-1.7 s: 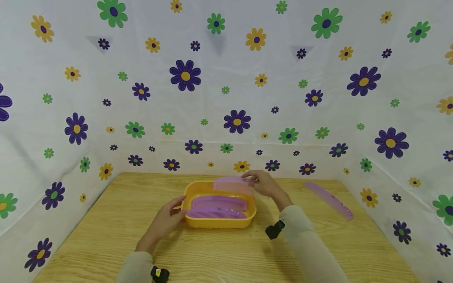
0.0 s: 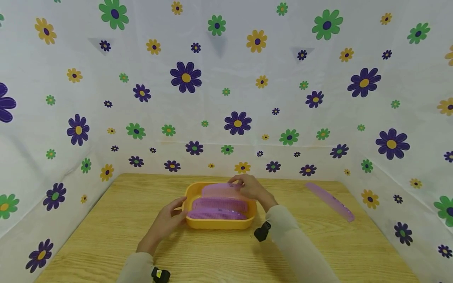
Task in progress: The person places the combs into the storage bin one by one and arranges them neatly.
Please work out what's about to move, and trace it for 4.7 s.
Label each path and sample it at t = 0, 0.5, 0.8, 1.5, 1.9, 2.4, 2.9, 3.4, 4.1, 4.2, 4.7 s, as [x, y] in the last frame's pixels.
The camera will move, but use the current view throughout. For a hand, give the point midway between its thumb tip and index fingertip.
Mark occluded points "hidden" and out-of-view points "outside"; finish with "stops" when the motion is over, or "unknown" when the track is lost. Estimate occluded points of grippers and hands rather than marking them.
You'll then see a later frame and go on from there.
translucent purple comb: [222, 189] [218, 191] [217, 192] [215, 195] [214, 197] [216, 199] [219, 201] stops
right hand: [236, 186] [230, 188] [229, 189] [226, 191] [227, 193] [228, 195] [228, 193] [237, 188] [269, 190] [274, 190] [293, 192]

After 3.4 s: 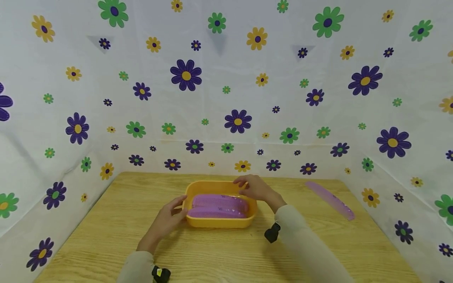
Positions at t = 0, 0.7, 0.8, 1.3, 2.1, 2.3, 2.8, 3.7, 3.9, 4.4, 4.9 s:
right hand: [237, 187] [270, 188] [274, 189] [293, 191] [321, 196] [326, 195] [335, 199] [340, 203] [340, 204] [341, 205] [344, 202]

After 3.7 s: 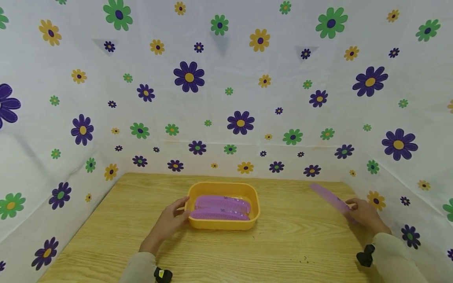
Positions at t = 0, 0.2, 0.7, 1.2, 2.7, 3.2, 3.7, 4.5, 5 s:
translucent purple comb: [335, 201] [335, 202] [334, 201] [335, 200] [309, 186] [301, 186] [296, 185] [276, 184] [266, 184]
right hand: [344, 205] [344, 206] [346, 207] [349, 204] [323, 190] [316, 189] [311, 188] [292, 186] [282, 185]

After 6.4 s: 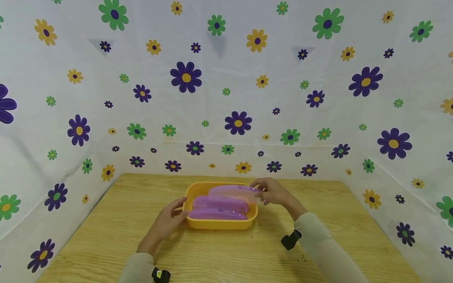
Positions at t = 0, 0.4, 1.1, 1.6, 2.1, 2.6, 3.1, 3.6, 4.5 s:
translucent purple comb: [235, 193] [228, 197] [220, 199] [217, 203] [215, 205] [215, 208] stops
right hand: [253, 190] [247, 194] [237, 196] [235, 199] [232, 202] [233, 205] [234, 206] stops

